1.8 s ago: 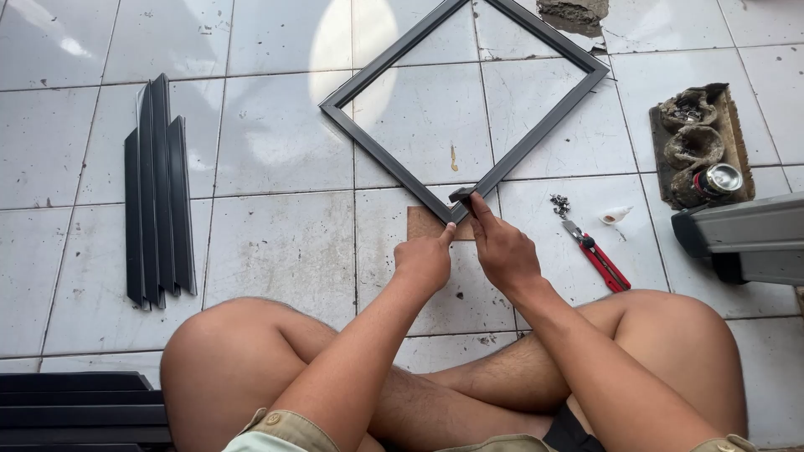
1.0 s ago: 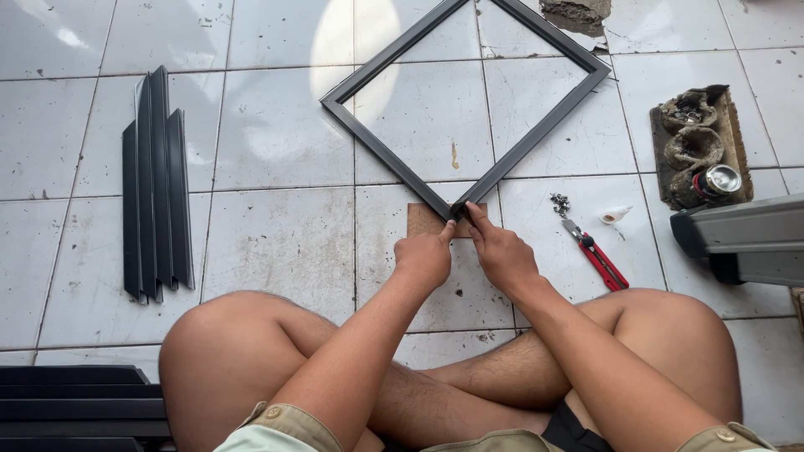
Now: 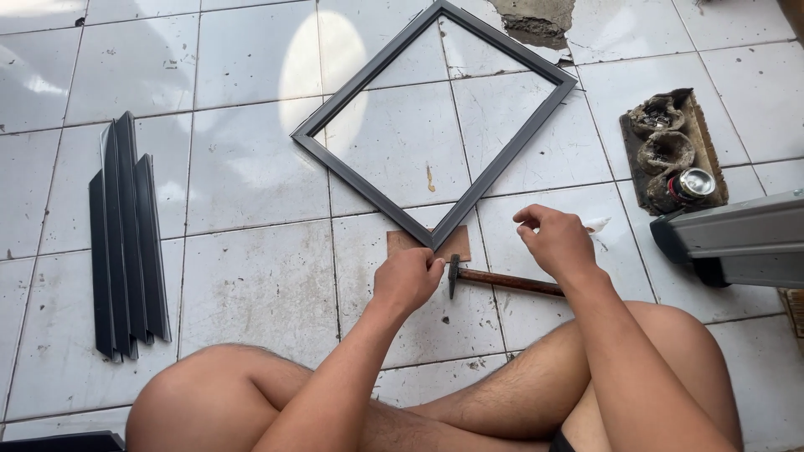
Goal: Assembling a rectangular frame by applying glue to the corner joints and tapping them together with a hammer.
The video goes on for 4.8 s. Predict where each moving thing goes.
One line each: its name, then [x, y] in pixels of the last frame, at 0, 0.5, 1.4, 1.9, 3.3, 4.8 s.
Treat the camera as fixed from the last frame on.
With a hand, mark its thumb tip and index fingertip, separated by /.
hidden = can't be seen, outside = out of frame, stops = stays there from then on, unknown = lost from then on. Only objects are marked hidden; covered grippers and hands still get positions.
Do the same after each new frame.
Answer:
small hammer with wooden handle: [505, 281] [505, 281] [505, 281] [505, 281] [496, 274] [471, 267]
tiny metal corner nail: hidden [529, 207] [449, 224] [431, 234] [429, 229] hidden
left hand: [436, 260]/[429, 279] [438, 260]/[433, 270] [436, 275]/[427, 243] [436, 280]/[425, 247] [436, 279]/[424, 244] [429, 282]/[428, 251]
right hand: [525, 234]/[519, 223] [537, 213]/[535, 204] [454, 227]/[453, 225] [436, 236]/[433, 231] [461, 279]/[471, 259] [453, 247]/[443, 230]

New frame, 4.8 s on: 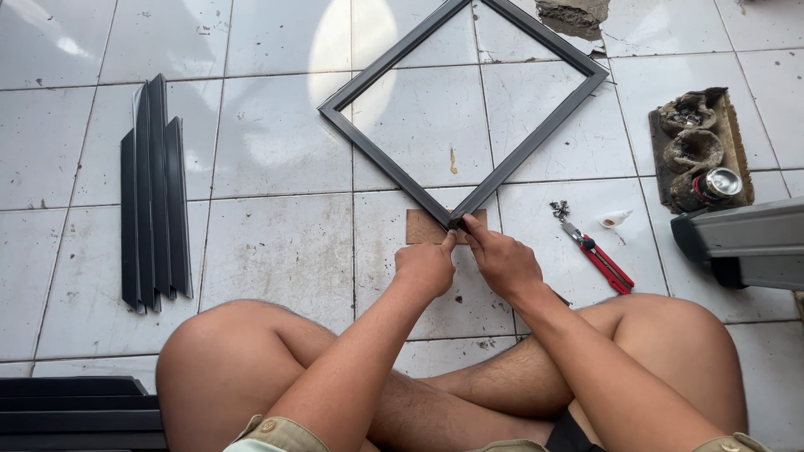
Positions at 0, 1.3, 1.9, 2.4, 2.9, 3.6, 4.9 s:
small hammer with wooden handle: [495, 249] [492, 246] [498, 237] [492, 249] [492, 242] [523, 267] [535, 259]
left hand: [448, 266]/[448, 238] [446, 264]/[450, 236] [447, 264]/[450, 237] [443, 264]/[449, 237] [446, 266]/[449, 237] [425, 208]/[425, 206] [403, 171]/[416, 182]
right hand: [476, 232]/[466, 215] [474, 230]/[469, 216] [481, 221]/[478, 206] [474, 233]/[469, 218] [475, 228]/[471, 212] [484, 272]/[495, 271] [540, 139]/[527, 145]

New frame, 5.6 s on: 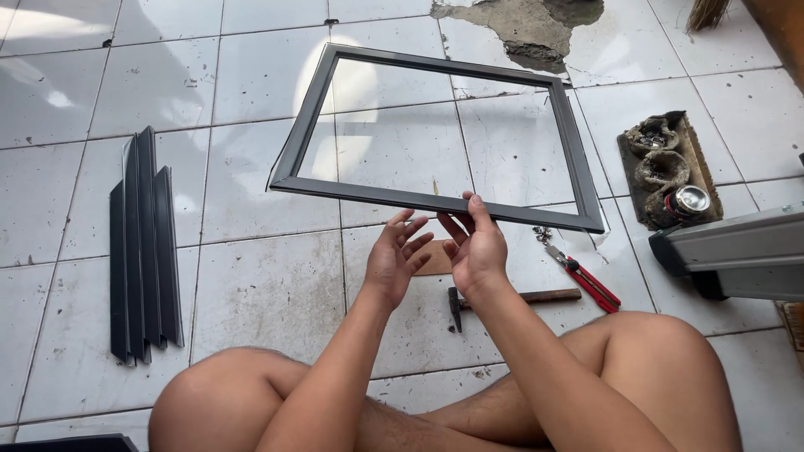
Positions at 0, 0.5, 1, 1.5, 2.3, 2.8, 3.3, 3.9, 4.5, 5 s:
dark gray rectangular frame: [438, 137] [416, 162] [402, 157] [411, 129] [398, 131] [395, 131] [400, 126] [408, 126] [403, 132] [403, 132]
left hand: [402, 222]/[412, 207] [368, 199]/[379, 195] [355, 194]/[346, 189] [415, 224]/[412, 220] [411, 228]/[405, 223] [410, 230]/[404, 224] [417, 232]/[415, 229] [415, 285]/[418, 266] [422, 287]/[417, 262] [443, 293]/[437, 270]
right hand: [475, 197]/[467, 194] [394, 233]/[408, 214] [521, 228]/[495, 239] [471, 200]/[473, 200] [476, 240]/[463, 244] [468, 245]/[455, 252] [450, 234]/[442, 248] [457, 240]/[451, 256] [485, 242]/[482, 249] [552, 237]/[549, 231]

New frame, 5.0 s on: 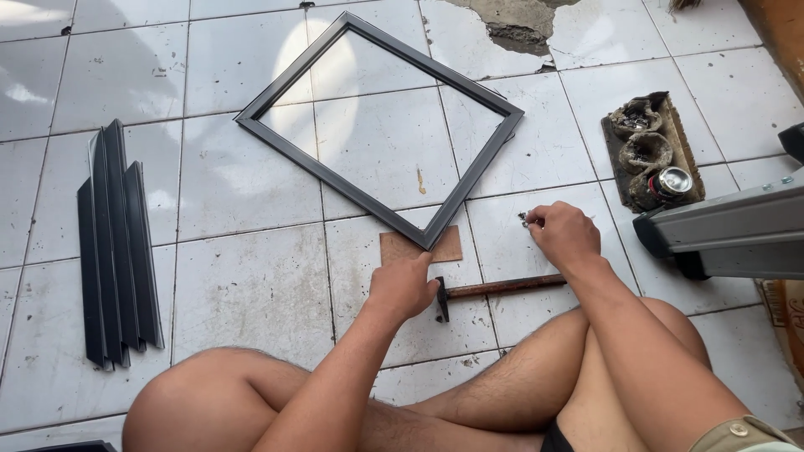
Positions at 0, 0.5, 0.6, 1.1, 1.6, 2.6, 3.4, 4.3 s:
tiny metal corner nail: hidden [525, 221] [522, 221] [459, 219] [424, 230] stops
right hand: [537, 224]/[534, 218] [535, 226]/[534, 224] [534, 223]/[534, 221] [468, 222]/[465, 219] [433, 233]/[427, 231] [428, 227]/[425, 225] [429, 233]/[429, 229] [429, 234]/[426, 229]

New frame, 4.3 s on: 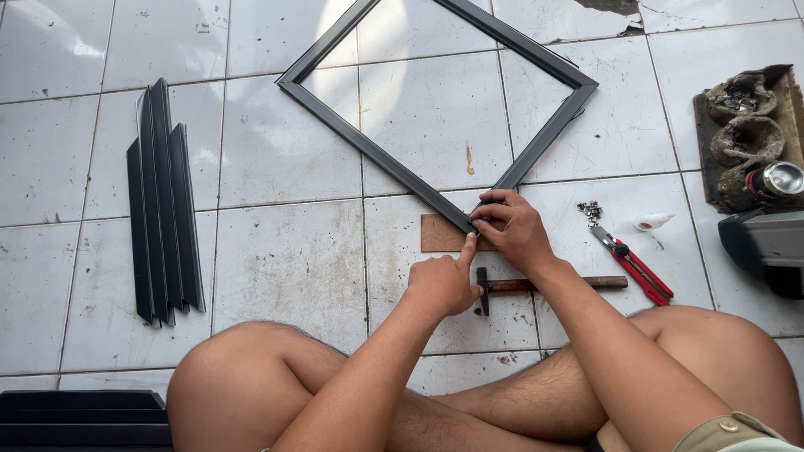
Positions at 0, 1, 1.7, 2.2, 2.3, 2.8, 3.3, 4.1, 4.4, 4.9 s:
small hammer with wooden handle: [533, 285] [547, 290] [519, 260] [514, 262] [513, 256] [521, 248] [515, 262] stops
left hand: [474, 288]/[466, 240] [470, 266]/[463, 261] [465, 281]/[465, 243] stops
right hand: [476, 225]/[473, 219] [504, 303]/[508, 286] [504, 247]/[489, 218] [499, 247]/[482, 218] [499, 244]/[484, 211] [507, 237]/[498, 199] [497, 251]/[483, 221] [499, 246]/[488, 212] [498, 247]/[484, 214] [497, 250]/[484, 221]

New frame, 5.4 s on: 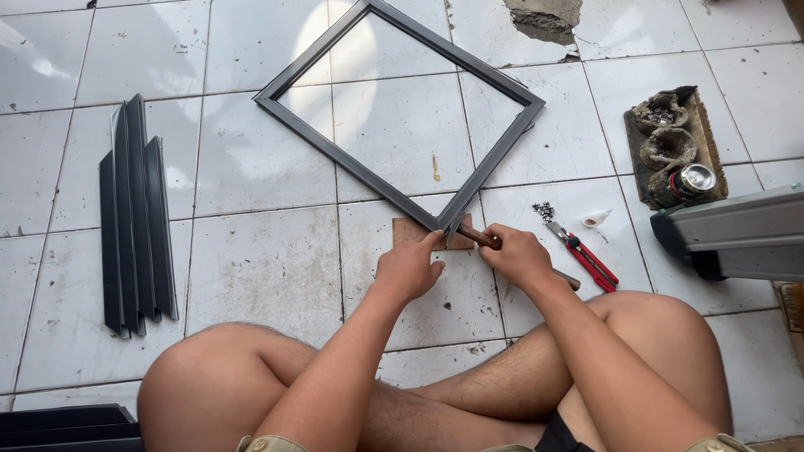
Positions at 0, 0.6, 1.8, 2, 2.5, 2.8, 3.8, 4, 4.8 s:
small hammer with wooden handle: [502, 250] [511, 269] stops
tiny metal corner nail: hidden hidden hidden hidden [532, 219] [503, 208] [438, 219] stops
left hand: [436, 263]/[435, 239] [431, 228]/[426, 262] [433, 233]/[427, 258] [431, 233]/[427, 257] [431, 237]/[428, 249] [435, 249]/[428, 241] [441, 276]/[432, 234] stops
right hand: [487, 252]/[485, 246] [557, 214]/[551, 205] [554, 215]/[548, 210] [547, 221]/[545, 214] [539, 221]/[540, 220] [510, 208]/[510, 210] [444, 221]/[440, 217] [442, 223]/[437, 220] [443, 221]/[437, 214]

